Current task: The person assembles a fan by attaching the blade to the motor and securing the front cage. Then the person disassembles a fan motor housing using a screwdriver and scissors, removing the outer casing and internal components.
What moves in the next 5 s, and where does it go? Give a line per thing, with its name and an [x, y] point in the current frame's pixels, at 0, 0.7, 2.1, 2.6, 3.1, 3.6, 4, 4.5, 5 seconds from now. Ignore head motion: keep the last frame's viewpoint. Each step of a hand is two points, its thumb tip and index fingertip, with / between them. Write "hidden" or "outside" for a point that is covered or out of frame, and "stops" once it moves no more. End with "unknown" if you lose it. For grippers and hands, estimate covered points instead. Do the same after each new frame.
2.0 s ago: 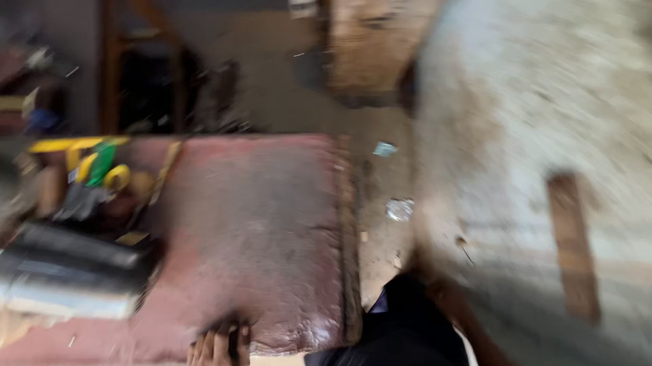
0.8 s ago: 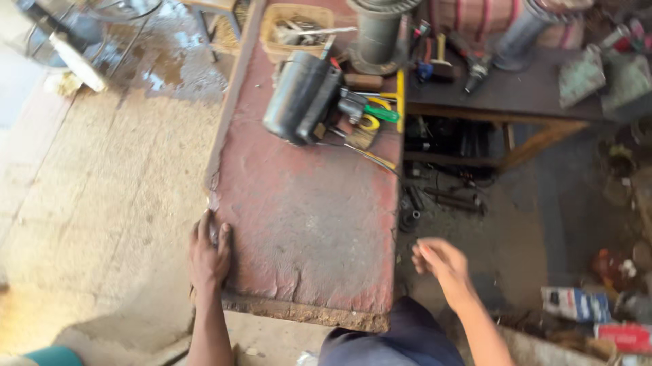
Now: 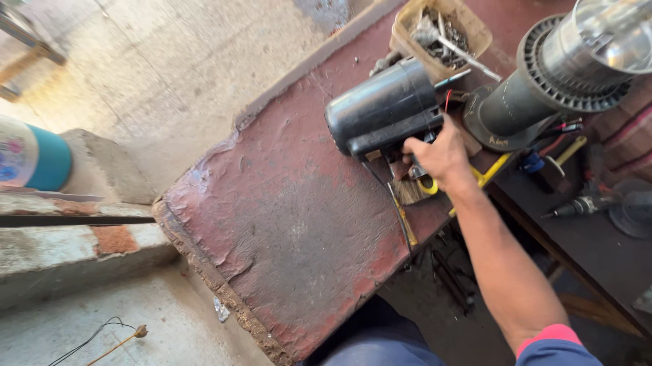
black motor casing with white writing: [379, 110] [343, 173] [325, 221] [318, 240] [328, 255] [323, 277] [308, 261] [283, 297] [283, 314]
fan motor with end plate and shaft: [423, 89] [337, 158] [301, 263] [296, 289] [282, 282] [269, 271] [257, 289] [250, 333] [249, 352]
left hand: [210, 321]/[198, 316] [240, 303]/[241, 288] [317, 258]/[264, 240] [311, 290]/[270, 252] [303, 317]/[275, 281] [309, 337]/[271, 304] [316, 332]/[277, 287] [325, 330]/[279, 276] [323, 332]/[279, 279]
right hand: [408, 145]/[418, 125] [356, 192]/[387, 139] [388, 221]/[394, 198] [380, 223]/[363, 182] [366, 293]/[359, 211] [357, 314]/[344, 235] [373, 300]/[347, 217] [373, 290]/[327, 213] [377, 290]/[315, 222]

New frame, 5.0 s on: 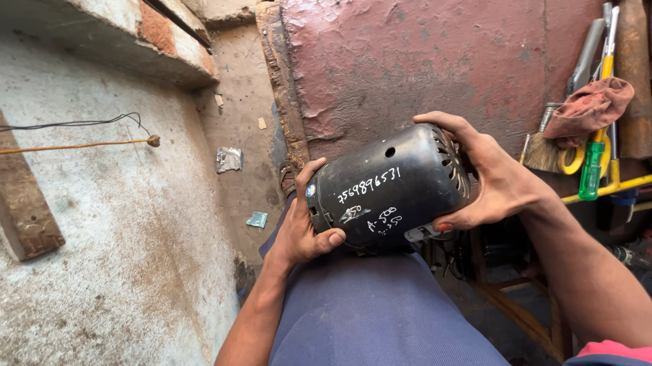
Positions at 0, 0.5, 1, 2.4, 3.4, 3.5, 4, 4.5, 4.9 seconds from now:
black motor casing with white writing: [395, 189] [396, 190] [403, 166] [413, 168] [437, 161] [439, 159] [447, 162] [443, 165] [441, 164]
fan motor with end plate and shaft: [321, 208] [322, 210] [332, 195] [347, 197] [375, 187] [376, 184] [387, 178] [388, 180] [383, 181]
small amber-handled screwdriver: [523, 155] [523, 155] [523, 155] [523, 155] [433, 270] [432, 271] [404, 253] [400, 242] [403, 239]
left hand: [345, 236]/[317, 158] [348, 240]/[320, 159] [362, 219]/[316, 142] [375, 216]/[332, 143] [387, 233]/[361, 128] [389, 229]/[361, 124] [397, 229]/[374, 119] [393, 231]/[374, 121] [388, 230]/[367, 123]
right hand: [437, 229]/[419, 117] [450, 235]/[427, 121] [447, 213]/[455, 112] [414, 220]/[446, 164] [416, 279]/[422, 257] [410, 279]/[421, 257] [381, 276]/[405, 253] [364, 273]/[398, 251] [363, 285]/[399, 253]

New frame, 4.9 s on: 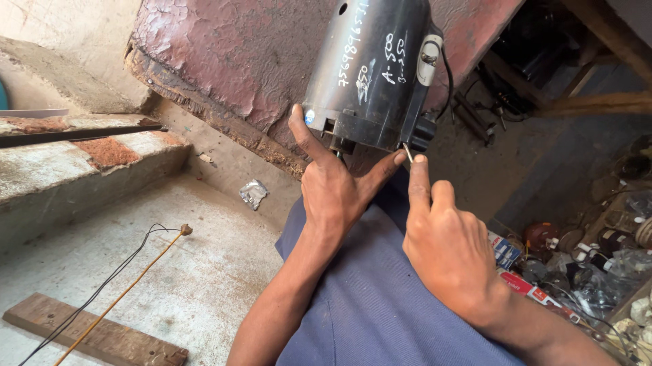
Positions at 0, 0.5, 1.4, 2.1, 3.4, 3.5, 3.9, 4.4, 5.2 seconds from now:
black motor casing with white writing: [375, 63] [370, 65] [386, 69] [392, 83] [394, 78] [392, 78] [394, 85] [406, 65] [393, 116]
fan motor with end plate and shaft: [351, 130] [352, 128] [357, 135] [362, 142] [349, 149] [346, 150] [341, 160] [329, 151] [323, 92]
small amber-handled screwdriver: [411, 158] [425, 165] [444, 128] [441, 145] outside outside outside outside [474, 200]
left hand: [398, 156]/[289, 110] [400, 152]/[287, 112] [406, 160]/[295, 112] [395, 164]/[306, 113] [392, 154]/[304, 119] [388, 158]/[303, 119] [384, 169]/[301, 127] [388, 169]/[289, 97] [325, 149]/[305, 65]
right hand: [426, 211]/[426, 160] [431, 179]/[422, 150] [460, 116]/[442, 105] [480, 127]/[443, 130] [445, 79]/outside [445, 82]/outside [452, 86]/outside [478, 106]/outside [447, 139]/[461, 146]

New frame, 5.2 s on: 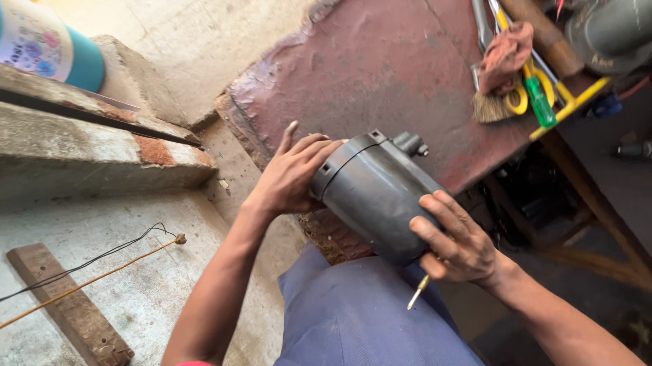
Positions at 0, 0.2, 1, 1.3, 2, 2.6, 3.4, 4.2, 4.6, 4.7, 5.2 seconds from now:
black motor casing with white writing: [387, 203] [382, 204] [384, 208] [383, 213] [385, 199] [380, 210] [391, 207] [398, 208] [402, 205] [404, 202] [388, 206]
fan motor with end plate and shaft: [344, 163] [346, 163] [355, 170] [357, 173] [359, 169] [356, 173] [365, 170] [367, 171] [368, 167] [367, 167] [345, 182]
small amber-handled screwdriver: [421, 288] [418, 289] [455, 195] [401, 214] [363, 220] [398, 206] [403, 167] [453, 242] [458, 235] [462, 229] [449, 248]
left hand: [326, 205]/[341, 139] [322, 213]/[337, 152] [358, 217]/[351, 159] [360, 224]/[353, 165] [369, 240]/[358, 160] [359, 216]/[354, 166] [361, 211]/[361, 163] [355, 212]/[348, 174] [348, 205]/[353, 174] [350, 208]/[354, 178] [341, 235]/[355, 159]
right hand: [421, 238]/[429, 248] [419, 244]/[425, 253] [432, 204]/[443, 180] [396, 224]/[401, 202] [366, 226]/[364, 213] [402, 217]/[405, 201] [405, 173]/[408, 170] [391, 269]/[466, 218] [397, 263]/[471, 210] [402, 260]/[464, 202] [418, 251]/[434, 240]

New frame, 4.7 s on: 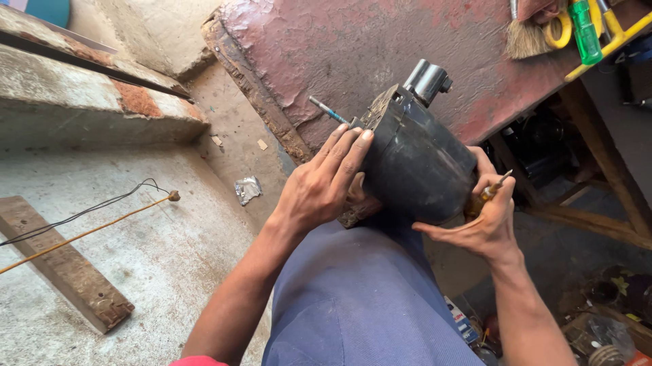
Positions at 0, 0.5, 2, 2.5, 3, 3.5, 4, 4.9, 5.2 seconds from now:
black motor casing with white writing: [420, 163] [401, 167] [409, 171] [420, 181] [454, 208] [469, 216] [482, 203] [479, 118] [437, 118]
fan motor with end plate and shaft: [379, 120] [352, 137] [354, 139] [364, 131] [385, 148] [391, 148] [394, 150] [389, 159] [369, 160]
small amber-handled screwdriver: [486, 194] [469, 216] [476, 213] [476, 230] [522, 244] [539, 231] [556, 203] [547, 43] [464, 31]
left hand: [357, 168]/[363, 132] [346, 198]/[365, 110] [353, 197]/[359, 95] [360, 186]/[360, 88] [363, 184]/[368, 95] [372, 184]/[362, 80] [366, 196]/[374, 93] [400, 169]/[331, 116] [341, 115]/[334, 169]
right hand: [413, 227]/[495, 163] [433, 219]/[452, 207] [408, 242]/[470, 195] [398, 244]/[481, 206] [446, 275]/[509, 233] [481, 276]/[523, 224] [510, 258]/[538, 198] [554, 80]/[516, 48] [472, 35]/[464, 70]

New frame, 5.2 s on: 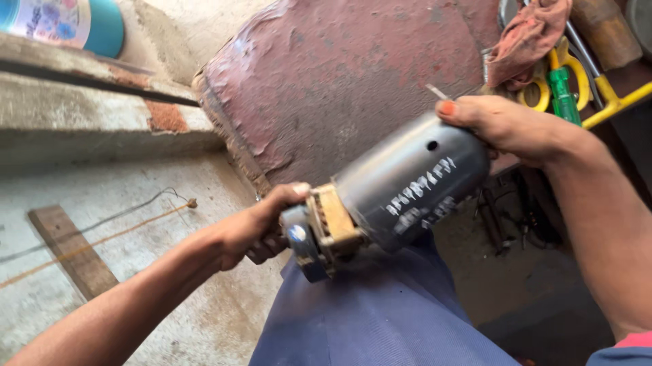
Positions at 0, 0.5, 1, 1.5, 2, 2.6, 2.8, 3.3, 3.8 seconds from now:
black motor casing with white writing: [410, 183] [381, 163] [386, 150] [415, 124] [396, 106] [338, 120] [342, 123] [340, 126] [329, 93]
fan motor with end plate and shaft: [321, 232] [301, 196] [309, 185] [325, 171] [299, 182] [279, 187] [279, 187] [273, 192] [277, 195]
small amber-handled screwdriver: [441, 97] [458, 133] [460, 132] [486, 116] [454, 105] [403, 59] [404, 85] [408, 93] [389, 44]
left hand: [294, 186]/[286, 236] [288, 138]/[270, 190] [295, 161]/[277, 132] [299, 148]/[288, 123] [258, 164]/[271, 138] [231, 177]/[262, 149] [230, 177]/[261, 149] [222, 180]/[259, 149] [222, 190]/[259, 151]
right hand: [446, 105]/[444, 134] [427, 193]/[443, 139] [427, 154]/[441, 124] [464, 127]/[456, 97] [455, 102]/[423, 76] [399, 30]/[403, 51] [388, 104]/[394, 87] [387, 111]/[393, 94] [371, 67]/[381, 54]

